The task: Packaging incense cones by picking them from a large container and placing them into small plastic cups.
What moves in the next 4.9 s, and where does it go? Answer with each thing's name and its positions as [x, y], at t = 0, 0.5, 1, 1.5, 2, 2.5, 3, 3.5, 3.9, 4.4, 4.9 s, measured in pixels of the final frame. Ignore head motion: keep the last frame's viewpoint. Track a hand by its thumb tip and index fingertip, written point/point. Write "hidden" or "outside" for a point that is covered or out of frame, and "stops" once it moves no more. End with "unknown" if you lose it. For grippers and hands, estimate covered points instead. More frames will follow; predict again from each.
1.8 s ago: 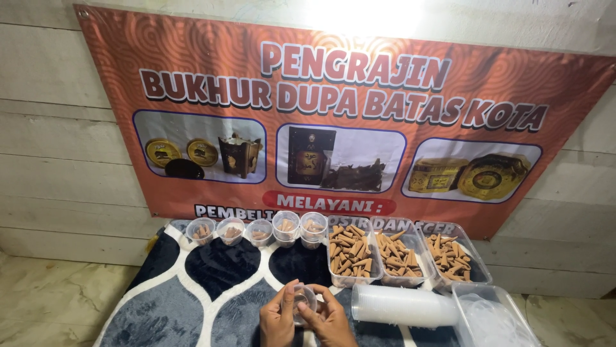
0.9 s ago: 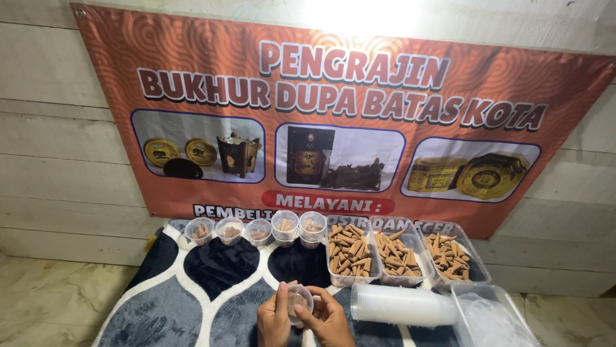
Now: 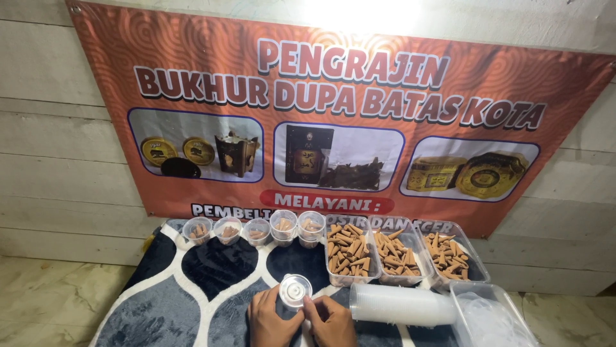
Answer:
lidded plastic cup of incense cones: [295, 291] [295, 291] [252, 246] [256, 223] stops
left hand: [302, 307]/[281, 287] [303, 304]/[283, 285] [260, 258]/[237, 243] [264, 237]/[240, 223] [268, 240]/[240, 211] [267, 247]/[232, 209] [302, 304]/[298, 301] [298, 308]/[294, 306] [298, 308]/[295, 306] [300, 308]/[297, 305] [355, 318]/[360, 315]
right hand: [305, 299]/[306, 314] [303, 300]/[306, 314] [304, 298]/[310, 319] [302, 298]/[307, 317] [300, 300]/[308, 319] [299, 300]/[305, 318] [306, 325]/[313, 324] [311, 328]/[319, 333] [311, 326]/[319, 330] [332, 310]/[335, 303] [363, 298]/[362, 297]

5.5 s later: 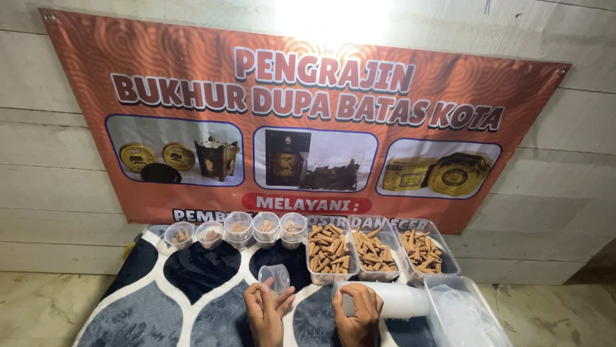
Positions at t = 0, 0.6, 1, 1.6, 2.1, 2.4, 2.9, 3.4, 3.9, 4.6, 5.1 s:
clear plastic cup: [274, 280] [274, 280] [277, 287] [277, 292] stops
brown incense cone: hidden hidden hidden hidden hidden [317, 246] [300, 272] [282, 300] [283, 301] hidden hidden
left hand: [263, 288]/[266, 287] [283, 289]/[258, 289] [295, 293]/[265, 274] [266, 293]/[277, 275] [265, 293]/[279, 277] [263, 293]/[278, 276] [274, 290]/[277, 272] [271, 290]/[279, 277] [270, 289]/[283, 280] stops
right hand: [340, 293]/[340, 291] [336, 293]/[338, 292] [327, 283]/[327, 278] [319, 250]/[314, 250] [315, 251]/[310, 244] [314, 245]/[313, 241] [276, 300]/[283, 296] [289, 278]/[288, 279] [324, 256]/[325, 251] [274, 302]/[273, 291] [281, 287]/[283, 284]

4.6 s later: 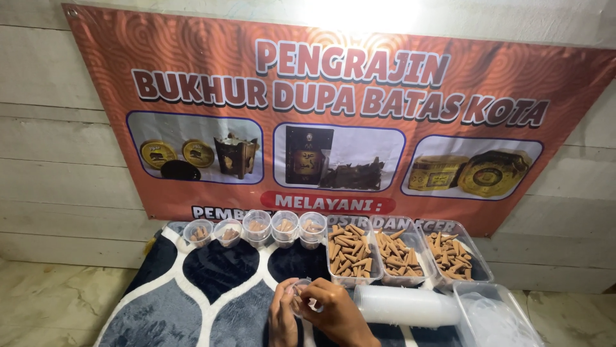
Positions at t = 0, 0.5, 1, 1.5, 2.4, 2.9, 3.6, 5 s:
right hand: [295, 306]/[294, 295] [302, 292]/[304, 288] [358, 266]/[351, 264] [361, 261]/[354, 262] [303, 304]/[303, 302] [324, 275]/[320, 269] [342, 270]/[342, 263] [326, 260]/[325, 262]

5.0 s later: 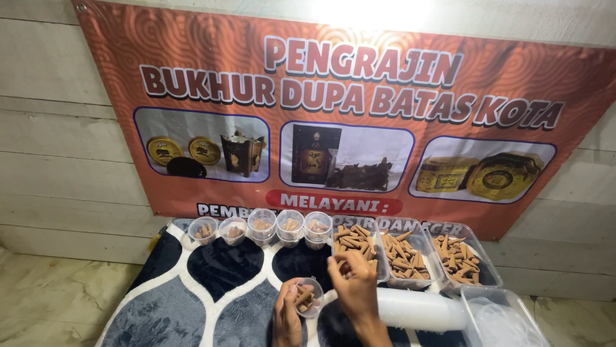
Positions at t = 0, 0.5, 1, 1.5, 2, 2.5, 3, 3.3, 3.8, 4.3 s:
clear round plastic lid: hidden hidden hidden hidden hidden hidden [485, 279] [333, 294] [308, 304] [300, 295]
left hand: [290, 288]/[308, 284] [290, 288]/[308, 284] [290, 288]/[307, 283] [290, 288]/[307, 283] [290, 288]/[308, 284] [290, 288]/[308, 284] [290, 286]/[302, 273] [290, 287]/[312, 285] [290, 290]/[312, 290] [280, 295]/[297, 284]
right hand: [331, 260]/[330, 262] [345, 270]/[349, 270] [330, 260]/[327, 260] [300, 295]/[302, 296] [470, 285]/[484, 279] [482, 305]/[491, 297] [515, 285]/[516, 272] [343, 285]/[344, 279] [318, 300]/[314, 294] [308, 320]/[302, 299]

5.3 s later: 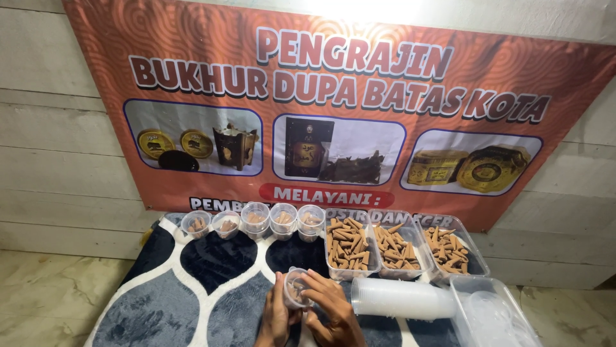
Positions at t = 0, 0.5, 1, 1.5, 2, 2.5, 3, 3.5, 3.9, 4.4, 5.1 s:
left hand: [278, 273]/[302, 288] [276, 273]/[300, 293] [293, 296]/[301, 279] [300, 284]/[305, 273] [292, 280]/[298, 271] [288, 279]/[298, 270] [285, 280]/[296, 271] [282, 279]/[297, 270] [285, 279]/[296, 268] [282, 279]/[297, 271] [283, 279]/[299, 274]
right hand: [307, 312]/[300, 295] [315, 318]/[300, 297] [307, 292]/[317, 274] [305, 291]/[305, 278] [305, 293]/[309, 281] [308, 291]/[305, 280] [311, 287]/[303, 279] [301, 299]/[306, 285] [309, 289]/[304, 274] [301, 296]/[303, 272] [298, 303]/[309, 287]

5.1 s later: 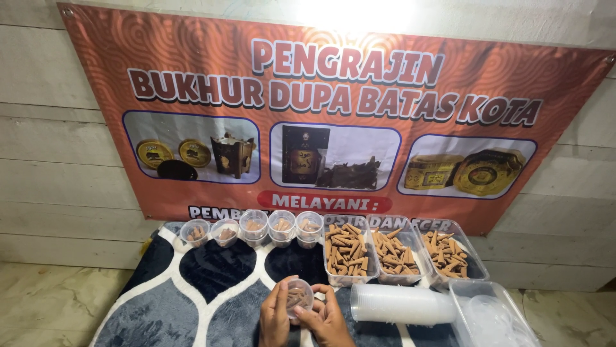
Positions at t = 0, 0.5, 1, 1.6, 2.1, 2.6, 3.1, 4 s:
right hand: [298, 309]/[308, 293] [304, 299]/[300, 283] [296, 310]/[306, 291] [292, 315]/[305, 284] [303, 300]/[301, 283] [301, 302]/[308, 291] [308, 294]/[299, 284] [297, 307]/[309, 283]

